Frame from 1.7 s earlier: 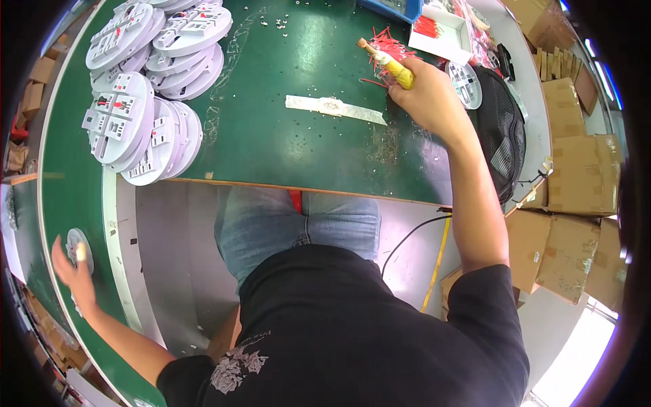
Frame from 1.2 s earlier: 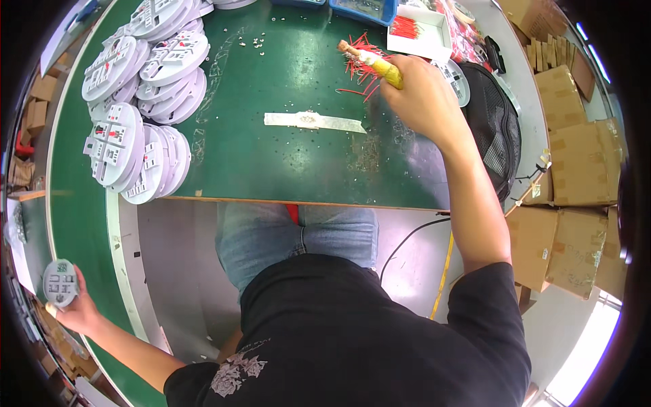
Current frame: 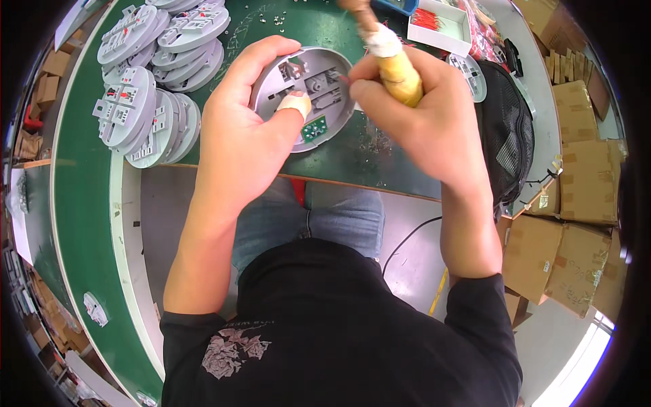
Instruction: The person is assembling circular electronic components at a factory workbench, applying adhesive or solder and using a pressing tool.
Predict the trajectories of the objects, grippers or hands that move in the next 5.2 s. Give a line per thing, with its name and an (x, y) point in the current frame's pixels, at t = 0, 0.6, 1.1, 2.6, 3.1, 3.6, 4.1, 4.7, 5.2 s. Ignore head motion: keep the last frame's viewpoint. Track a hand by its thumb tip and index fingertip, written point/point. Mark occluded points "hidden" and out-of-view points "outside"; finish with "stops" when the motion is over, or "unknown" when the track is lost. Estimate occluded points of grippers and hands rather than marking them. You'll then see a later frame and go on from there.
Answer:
yellow tape-wrapped pressing tool: (397, 69) (372, 56) (339, 161) (430, 49) (434, 64) (438, 55) (385, 24) (415, 10) (372, 63)
round grey plastic socket housing: (303, 99) (323, 109) (301, 119) (308, 93) (308, 93) (315, 92) (315, 97) (316, 95) (309, 92)
left hand: (298, 101)/(296, 49) (319, 112)/(325, 58) (297, 105)/(291, 75) (293, 66)/(293, 46) (291, 77)/(274, 45) (329, 129)/(319, 58) (331, 130)/(321, 66) (336, 126)/(320, 56) (274, 103)/(280, 40)
right hand: (366, 81)/(370, 75) (357, 79)/(363, 62) (341, 147)/(332, 117) (542, 28)/(528, 9) (542, 51)/(530, 39) (506, 19)/(486, 0) outside outside (318, 66)/(325, 57)

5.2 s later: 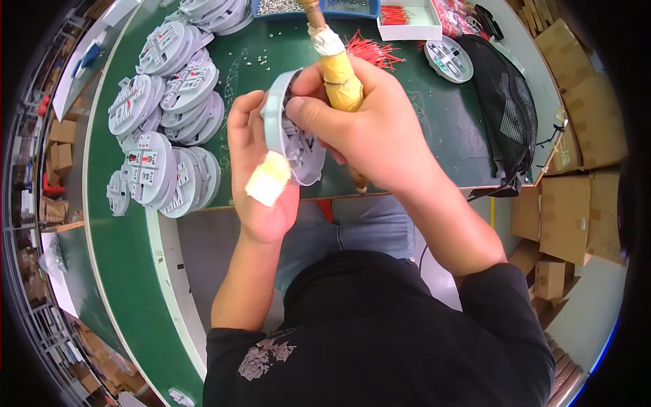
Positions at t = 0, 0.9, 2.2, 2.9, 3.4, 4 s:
yellow tape-wrapped pressing tool: (342, 83) (334, 121) (337, 112) (304, 148) (389, 73) (342, 79)
round grey plastic socket housing: (295, 127) (263, 141) (261, 152) (258, 196) (115, 253) (131, 324)
round grey plastic socket housing: (118, 192) (118, 192) (118, 192) (118, 192) (118, 192) (128, 264)
left hand: (267, 147)/(260, 87) (243, 157)/(238, 96) (249, 170)/(247, 107) (237, 190)/(240, 161) (111, 266)/(105, 247) (128, 267)/(115, 258)
right hand: (297, 102)/(301, 92) (296, 134)/(286, 119) (287, 146)/(286, 121) (268, 188)/(272, 171) (359, 96)/(369, 93) (357, 90)/(367, 82)

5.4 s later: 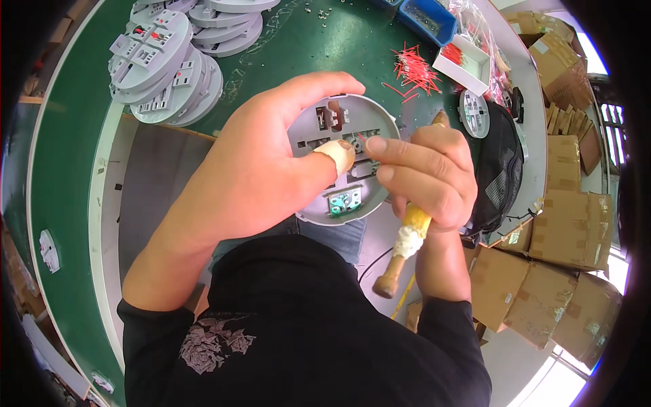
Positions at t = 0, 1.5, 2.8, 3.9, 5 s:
yellow tape-wrapped pressing tool: (418, 214) (439, 27) (469, 65) (528, 100) (404, 101)
round grey plastic socket housing: (341, 158) (328, 93) (332, 95) (341, 73) (326, 96)
left hand: (335, 153)/(353, 97) (343, 134)/(356, 117) (340, 134)/(348, 63) (351, 103)/(335, 42) (303, 90)/(315, 40)
right hand: (373, 174)/(386, 167) (477, 9)/(471, 4) (523, 48)/(480, 33) (551, 40)/(518, 25) (353, 96)/(355, 87)

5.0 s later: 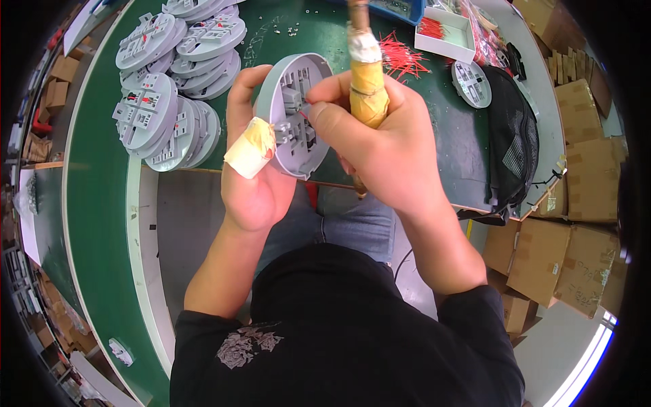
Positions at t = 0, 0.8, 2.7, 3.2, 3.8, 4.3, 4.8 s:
yellow tape-wrapped pressing tool: (367, 97) (363, 85) (448, 84) (382, 67) (411, 55) (393, 86) (395, 85)
round grey plastic socket housing: (295, 115) (302, 114) (79, 214) (89, 262) stops
round grey plastic socket housing: hidden hidden (110, 110) (110, 110) (50, 159) (311, 115) (318, 120)
left hand: (259, 123)/(273, 67) (301, 148)/(281, 68) (68, 232)/(66, 202) (104, 128)/(90, 109) (42, 180)/(44, 151) (300, 120)/(292, 68) (302, 128)/(296, 71)
right hand: (316, 108)/(318, 99) (330, 115)/(330, 107) (415, 95)/(418, 86) (387, 85)/(396, 79) (388, 82)/(391, 75) (349, 108)/(353, 103) (341, 112)/(344, 105)

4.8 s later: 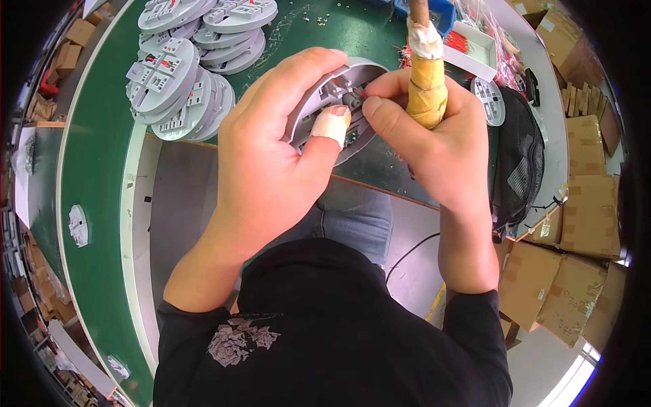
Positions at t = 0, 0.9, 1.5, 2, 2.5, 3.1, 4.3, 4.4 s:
yellow tape-wrapped pressing tool: (426, 90) (366, 171) outside outside (438, 71) (458, 95) (407, 22) (397, 22)
round grey plastic socket housing: (338, 112) (331, 129) (344, 85) (347, 98) stops
left hand: (328, 115)/(333, 57) (336, 110)/(325, 69) (346, 122)/(362, 106) (320, 97)/(321, 81) (320, 79)/(329, 67) (332, 93)/(339, 76) (362, 135)/(359, 75) (369, 135)/(363, 72)
right hand: (370, 106)/(373, 99) (372, 146)/(368, 118) outside outside (507, 54)/(478, 37) (538, 102)/(510, 70) (363, 11)/(371, 19) (341, 17)/(352, 24)

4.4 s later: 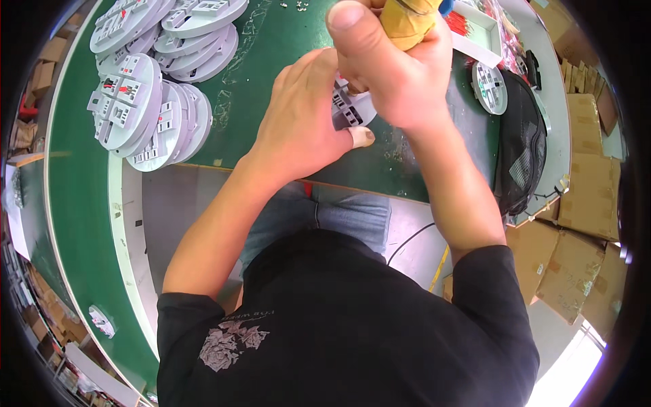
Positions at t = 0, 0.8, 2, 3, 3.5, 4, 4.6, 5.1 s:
yellow tape-wrapped pressing tool: (405, 20) (435, 94) (392, 171) (458, 95) (441, 51) (412, 39) (422, 64) (441, 69)
round grey plastic socket housing: (341, 96) (334, 110) (338, 121) (65, 206) hidden hidden (77, 260) (77, 260)
round grey plastic socket housing: (125, 22) (125, 22) (125, 22) (125, 22) (125, 22) (46, 77) (258, 177) (297, 140)
left hand: (363, 136)/(353, 65) (283, 135)/(317, 43) (316, 168)/(307, 60) (54, 214)/(54, 198) unknown
right hand: (329, 14)/(344, 21) (355, 83)/(357, 71) (340, 136)/(350, 111) (421, 113)/(420, 88) (427, 70)/(435, 69) (407, 55)/(415, 52) (421, 84)/(431, 81) (432, 92)/(439, 88)

